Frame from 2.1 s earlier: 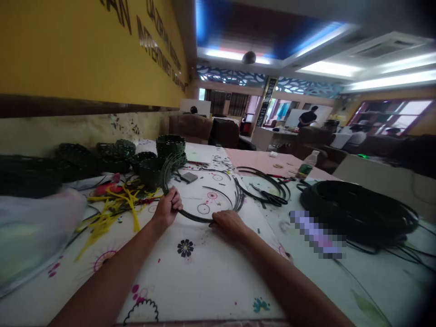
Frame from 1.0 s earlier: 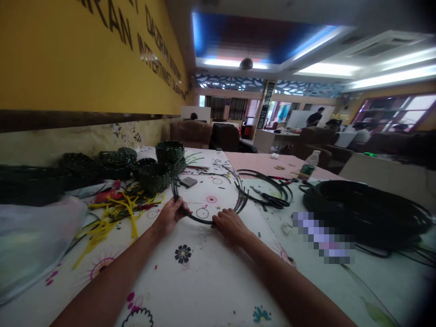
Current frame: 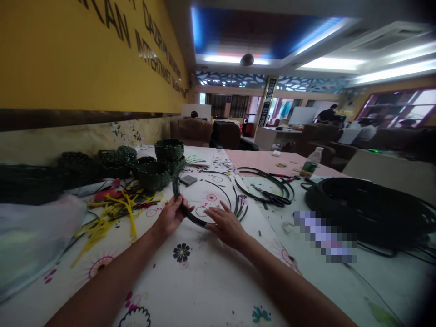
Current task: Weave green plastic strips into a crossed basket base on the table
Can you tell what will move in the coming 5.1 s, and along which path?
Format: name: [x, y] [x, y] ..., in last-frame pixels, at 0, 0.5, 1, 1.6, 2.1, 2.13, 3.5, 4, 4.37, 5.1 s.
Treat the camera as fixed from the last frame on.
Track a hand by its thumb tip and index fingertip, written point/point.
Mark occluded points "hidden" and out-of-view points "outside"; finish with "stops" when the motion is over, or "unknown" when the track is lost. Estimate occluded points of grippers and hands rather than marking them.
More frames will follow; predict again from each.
bundle of green plastic strips: [194, 219] [200, 211] [200, 213] [200, 218] [202, 221] [202, 221] [201, 218] [202, 218] [201, 218] [201, 224]
left hand: [184, 197]/[182, 198] [189, 201]/[191, 194] [190, 203]/[191, 198] [190, 203]/[190, 200] [190, 204]/[190, 202] [191, 204]/[190, 202] [192, 205]/[192, 201] [192, 205]/[192, 198] [193, 205]/[192, 201] [192, 205]/[190, 202]
right hand: [207, 222]/[203, 213] [211, 219]/[211, 223] [209, 221]/[214, 226] [214, 214]/[217, 221] [217, 209]/[219, 218] [217, 209]/[219, 217] [209, 219]/[218, 224] stops

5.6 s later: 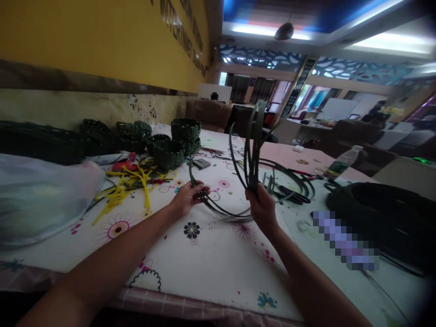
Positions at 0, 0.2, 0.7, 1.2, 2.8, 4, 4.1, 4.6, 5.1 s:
bundle of green plastic strips: [215, 210] [215, 210] [214, 208] [212, 204] [231, 93] [207, 201] [205, 199] [181, 198] [192, 216]
bundle of green plastic strips: [252, 168] [256, 168] [256, 171] [237, 177] [291, 174] [245, 194] stops
left hand: [204, 185]/[201, 184] [202, 186]/[200, 185] [200, 183]/[199, 183] [198, 179]/[204, 176] [231, 111]/[226, 118] [195, 170]/[197, 175] [184, 164]/[188, 171] [160, 159]/[165, 165] [196, 180]/[198, 185]
right hand: [247, 191]/[249, 197] [255, 187]/[255, 191] [261, 185]/[263, 191] [245, 193]/[249, 199] [288, 180]/[284, 184] [227, 207]/[220, 206] [231, 206]/[224, 206] [203, 249]/[210, 248] [226, 202]/[224, 202]

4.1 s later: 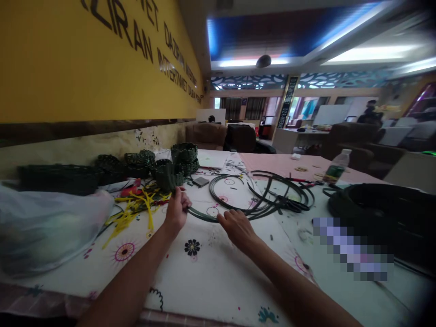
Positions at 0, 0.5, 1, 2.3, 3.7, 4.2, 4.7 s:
bundle of green plastic strips: [201, 215] [181, 217] [192, 233] [211, 247] [217, 244] stops
left hand: [180, 185]/[184, 191] [160, 182]/[165, 187] [193, 198]/[195, 203] [225, 219]/[229, 228] [227, 220]/[225, 230] stops
right hand: [227, 220]/[221, 220] [200, 263]/[207, 262] [222, 217]/[220, 217] [228, 208]/[232, 215] [220, 211]/[221, 226] [218, 215]/[221, 222] [223, 213]/[227, 221]

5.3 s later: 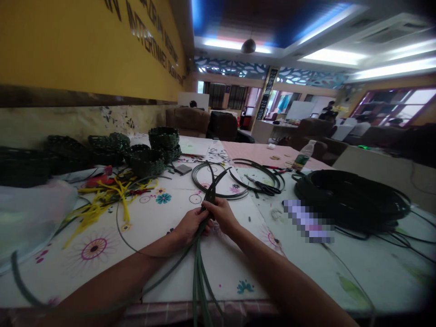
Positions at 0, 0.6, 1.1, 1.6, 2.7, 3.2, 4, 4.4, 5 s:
bundle of green plastic strips: [200, 234] [200, 236] [201, 235] [199, 235] [185, 224] [183, 226] [173, 223] [168, 220] [190, 231]
left hand: [212, 209]/[209, 216] [208, 212]/[212, 212] [207, 212]/[213, 213] [210, 215]/[214, 216] [192, 200]/[191, 198] [190, 201]/[188, 198] [177, 191]/[173, 189] [171, 190]/[168, 187] [202, 210]/[201, 205]
right hand: [203, 202]/[207, 208] [205, 202]/[209, 208] [205, 202]/[209, 208] [204, 202]/[209, 209] [222, 200]/[222, 200] [224, 193]/[223, 197] [203, 223]/[202, 227] [202, 220]/[201, 223] [207, 201]/[206, 203]

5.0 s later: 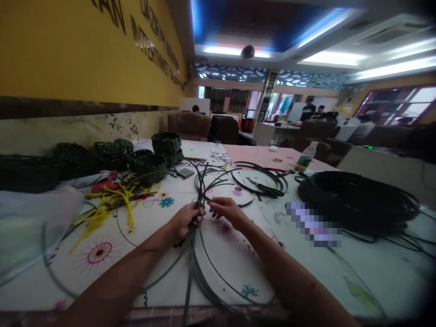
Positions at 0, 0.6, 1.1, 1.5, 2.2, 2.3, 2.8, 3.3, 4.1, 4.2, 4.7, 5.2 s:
bundle of green plastic strips: [193, 234] [197, 235] [192, 238] [186, 237] [193, 238] [193, 238] [192, 239] [192, 240] [188, 241] [188, 241] [190, 239] [197, 214]
single green plastic strip: hidden hidden hidden [239, 179] [195, 199] [194, 197] [191, 199] [191, 201] [191, 197] [190, 197] [209, 176] [248, 154]
single green plastic strip: hidden hidden hidden hidden hidden hidden hidden hidden [181, 260] [180, 262] [207, 232] [242, 196]
left hand: [204, 213]/[204, 208] [209, 218]/[208, 214] [206, 214]/[204, 213] [201, 209]/[199, 208] [209, 216]/[209, 214] [209, 215]/[210, 214] [209, 215]/[210, 213] [207, 208]/[207, 216] [206, 209]/[205, 211] [206, 210]/[205, 212] [189, 192]/[187, 195] unknown
right hand: [210, 204]/[208, 206] [208, 205]/[209, 198] [215, 200]/[217, 205] [239, 184]/[243, 189] [206, 208]/[208, 213] [206, 208]/[208, 213] [206, 209]/[208, 212] [205, 210]/[209, 212] [209, 211]/[213, 213] [209, 211]/[213, 213] [226, 195]/[230, 198] [258, 179]/[262, 183]

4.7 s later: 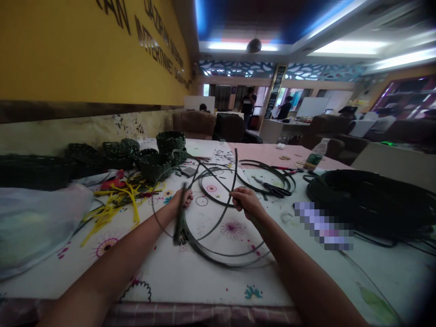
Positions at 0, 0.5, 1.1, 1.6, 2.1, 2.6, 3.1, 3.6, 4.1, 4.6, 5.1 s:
bundle of green plastic strips: [191, 238] [198, 213] stops
single green plastic strip: [213, 174] [252, 152] [188, 200] [179, 196] [183, 200] [187, 203] [205, 218] [188, 204] [180, 201] [188, 199] [190, 206]
single green plastic strip: [210, 231] [246, 195] [202, 250] [177, 230] [180, 225] [180, 232] [191, 237] [194, 215] [179, 231] [176, 229] [193, 227]
right hand: [230, 194]/[233, 197] [263, 178]/[267, 182] [205, 212]/[209, 216] [210, 216]/[210, 213] [215, 206]/[213, 205] [209, 205]/[207, 201] [225, 192]/[225, 197] [215, 203]/[215, 204] [214, 198]/[211, 211] [223, 191]/[221, 194] [207, 204]/[210, 215]

